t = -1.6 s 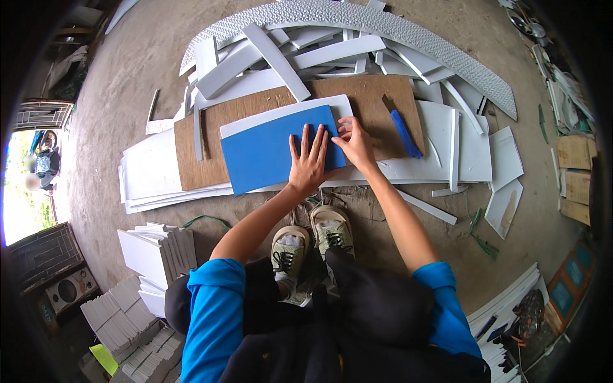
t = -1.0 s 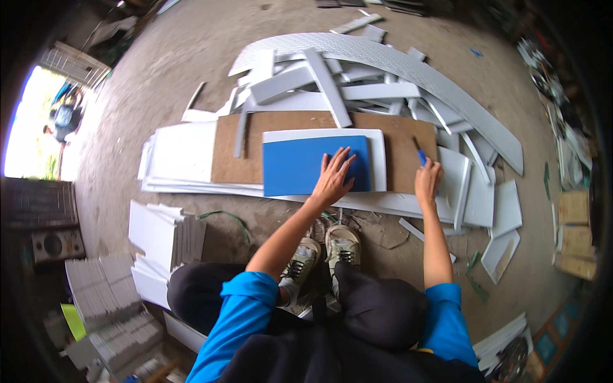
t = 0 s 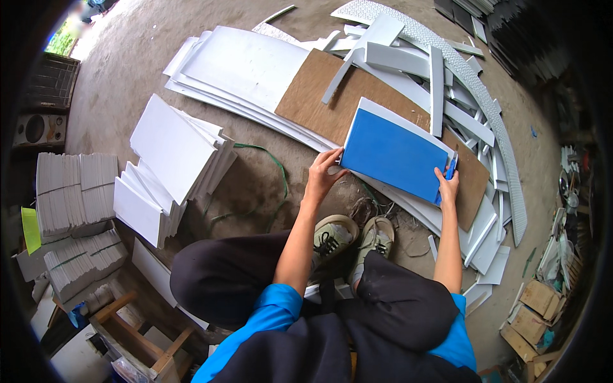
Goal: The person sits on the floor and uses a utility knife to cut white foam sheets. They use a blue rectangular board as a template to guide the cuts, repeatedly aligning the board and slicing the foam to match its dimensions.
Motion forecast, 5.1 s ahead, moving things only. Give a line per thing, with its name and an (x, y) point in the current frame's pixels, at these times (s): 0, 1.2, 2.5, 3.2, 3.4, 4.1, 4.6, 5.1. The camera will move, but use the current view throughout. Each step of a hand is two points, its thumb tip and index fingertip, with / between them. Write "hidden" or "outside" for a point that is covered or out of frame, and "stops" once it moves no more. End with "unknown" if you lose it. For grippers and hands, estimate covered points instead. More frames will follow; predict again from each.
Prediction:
blue utility knife: (450, 169) (441, 168) (444, 165) (444, 151) (436, 175) (448, 153) (443, 149) (428, 203)
left hand: (348, 171)/(345, 148) (424, 193)/(433, 184) (438, 148)/(437, 137) stops
right hand: (435, 169)/(446, 168) (435, 166)/(439, 168) (439, 171)/(442, 170) (441, 157)/(442, 159) (436, 185)/(435, 185) (445, 159)/(447, 162) (440, 155)/(441, 158) (427, 206)/(429, 201)

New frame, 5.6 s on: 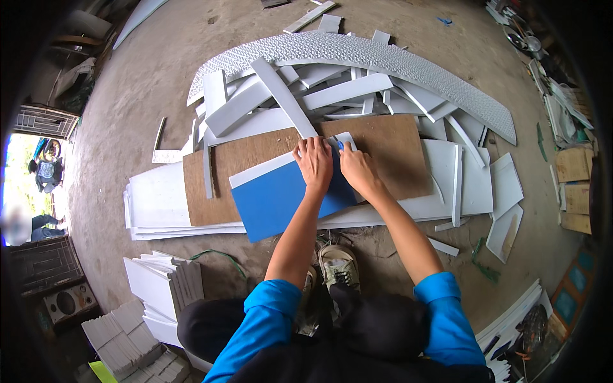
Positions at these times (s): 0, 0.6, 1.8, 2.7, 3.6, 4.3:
blue utility knife: (340, 145) (333, 142) (333, 143) (364, 219) (334, 142) (362, 210)
right hand: (343, 153)/(350, 153) (336, 150)/(340, 152) (335, 152)/(341, 150) (366, 225)/(371, 221) (338, 148)/(341, 149) (362, 218)/(367, 216)

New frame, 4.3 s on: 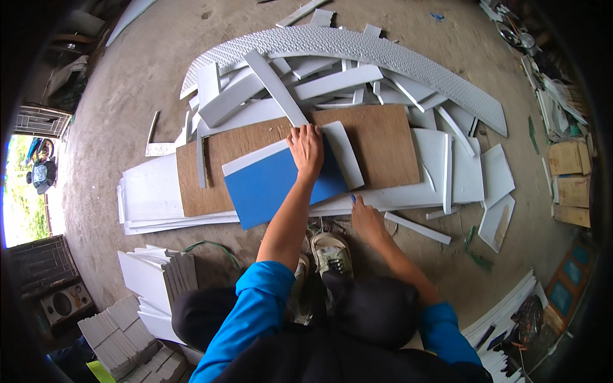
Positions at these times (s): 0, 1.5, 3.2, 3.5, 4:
blue rectangular template board: (283, 182) (284, 182) (236, 149) (228, 143) (226, 147)
blue utility knife: (353, 199) (352, 198) (320, 150) (299, 154) (335, 151)
white rectangular foam sheet: (274, 148) (274, 148) (274, 148) (274, 148) (295, 177)
left hand: (317, 129)/(312, 131) (317, 128)/(311, 129) (223, 190)/(211, 197) (220, 177)/(206, 184) (300, 148)/(289, 130)
right hand: (354, 207)/(359, 204) (353, 206)/(357, 203) (306, 129)/(306, 138) (289, 137)/(289, 146) (328, 143)/(326, 141)

